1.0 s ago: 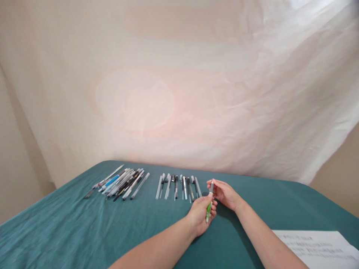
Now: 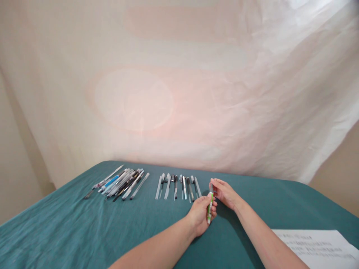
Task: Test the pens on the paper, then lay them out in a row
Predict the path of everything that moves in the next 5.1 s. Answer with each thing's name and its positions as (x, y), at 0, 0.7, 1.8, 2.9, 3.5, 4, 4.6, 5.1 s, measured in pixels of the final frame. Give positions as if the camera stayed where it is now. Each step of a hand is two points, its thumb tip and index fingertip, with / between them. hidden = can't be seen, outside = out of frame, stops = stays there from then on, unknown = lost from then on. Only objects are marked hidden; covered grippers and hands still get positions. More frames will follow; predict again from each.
grey pen grip section: (211, 187) (211, 187) (212, 185) (213, 184) (215, 183) (215, 182) (207, 184) (200, 183)
right hand: (213, 180)/(212, 185) (213, 181)/(212, 185) (212, 181)/(211, 185) (213, 179)/(212, 180) (216, 177)/(214, 176) (216, 176)/(214, 175) (205, 179)/(208, 180) (198, 177)/(201, 180)

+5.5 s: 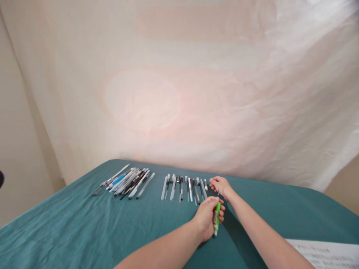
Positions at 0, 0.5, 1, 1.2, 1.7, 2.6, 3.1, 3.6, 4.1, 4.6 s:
green pen barrel: (217, 219) (216, 217) (217, 219) (219, 222) (217, 219) (220, 223) (220, 222) (219, 222) (218, 216) (218, 195)
thin ink refill: (219, 194) (217, 195) (218, 195) (222, 190) (219, 193) (210, 191) stops
left hand: (219, 199)/(221, 202) (218, 198)/(219, 201) (219, 199)/(219, 202) (221, 202)/(222, 206) (219, 198)/(220, 202) (223, 201)/(227, 207) (223, 200)/(226, 207) (221, 199)/(225, 205) (213, 194)/(218, 200) (208, 193)/(206, 188)
right hand: (209, 179)/(210, 183) (216, 189)/(214, 191) (217, 190)/(215, 192) (223, 183)/(221, 182) (220, 193)/(215, 194) (206, 186)/(210, 188) (207, 183)/(210, 185) (211, 189)/(213, 190) (223, 211)/(223, 215) (217, 202)/(222, 208)

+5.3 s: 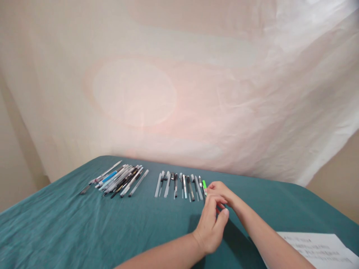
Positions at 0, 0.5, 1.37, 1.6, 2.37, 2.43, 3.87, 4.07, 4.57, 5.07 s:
black pen with rubber grip: hidden hidden hidden hidden hidden (136, 173) (227, 207) (221, 204) (221, 207) (221, 210)
left hand: (225, 211)/(227, 204) (214, 200)/(217, 196) (139, 179)/(130, 172) (145, 183)/(137, 175) unknown
right hand: (206, 191)/(209, 194) (213, 198)/(213, 198) (222, 226)/(217, 219) (222, 226)/(218, 220) (224, 226)/(218, 220) (224, 225)/(218, 220) (234, 193)/(238, 200) (230, 189)/(234, 197) (232, 192)/(228, 190) (232, 191)/(231, 195)

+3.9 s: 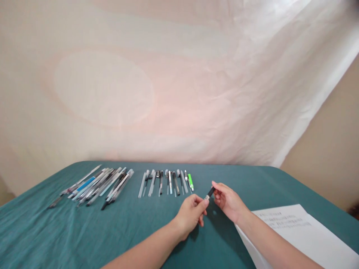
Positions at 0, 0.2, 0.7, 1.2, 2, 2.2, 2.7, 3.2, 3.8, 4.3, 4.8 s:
black pen with rubber grip: (206, 199) (202, 196) (201, 199) (201, 202) (201, 202) (201, 203) (201, 204) (201, 204) (201, 203) (194, 198) (194, 198)
small pen tip cone: (215, 186) (210, 183) (211, 185) (211, 185) (210, 184) (210, 185) (210, 187) (211, 184) (216, 184) (201, 191) (201, 191)
left hand: (209, 200)/(205, 206) (204, 195)/(201, 202) (202, 194)/(205, 203) (203, 195)/(206, 206) stops
right hand: (213, 183)/(217, 190) (209, 180)/(214, 188) (211, 183)/(208, 182) (212, 182)/(211, 187) (212, 183)/(208, 182) (212, 182)/(210, 186) (211, 182)/(209, 186) (212, 182)/(208, 183) (218, 179)/(214, 178) (204, 190)/(201, 189) (203, 192)/(200, 194)

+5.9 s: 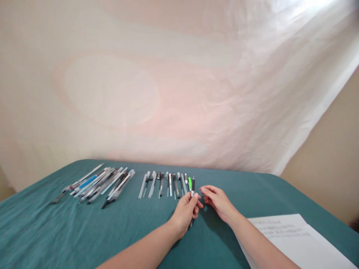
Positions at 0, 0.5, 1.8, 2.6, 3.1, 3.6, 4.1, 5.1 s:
small pen tip cone: (201, 189) (193, 177) (193, 175) (193, 176) (192, 177) (192, 178) (192, 178) hidden
left hand: (198, 193)/(200, 198) (194, 190)/(197, 197) (194, 190)/(198, 197) (194, 189)/(198, 197) (195, 190)/(199, 198) (202, 196)/(205, 203) (204, 199)/(208, 206) (205, 202)/(207, 208)
right hand: (203, 189)/(200, 189) (193, 178)/(192, 180) (192, 174)/(194, 176) (193, 176)/(194, 179) (196, 176)/(194, 180) (202, 182)/(200, 183) (209, 177)/(207, 178) (195, 175)/(196, 181)

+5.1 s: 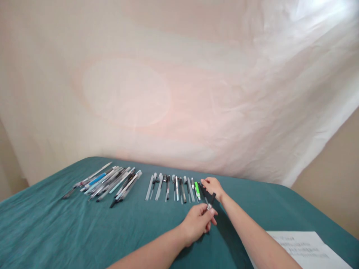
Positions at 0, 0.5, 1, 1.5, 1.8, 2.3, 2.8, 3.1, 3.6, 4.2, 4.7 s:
black pen with rubber grip: (209, 208) (198, 199) (197, 196) (212, 195) (210, 197) stops
frosted white capped pen: hidden hidden hidden hidden hidden hidden hidden hidden (118, 177) (137, 167) (203, 204)
left hand: (216, 210)/(217, 216) (198, 194)/(205, 198) (195, 194)/(199, 191) (197, 197)/(199, 195) (198, 197)/(200, 196) (198, 195)/(199, 191) (150, 178)/(148, 178) (122, 177)/(121, 178) (121, 180)/(121, 179) (143, 166)/(139, 171) (208, 189)/(209, 193)
right hand: (202, 180)/(203, 186) (207, 200)/(207, 206) (199, 208)/(199, 213) (215, 198)/(213, 200) (211, 198)/(211, 198) (213, 194)/(212, 199) (218, 192)/(215, 197) stops

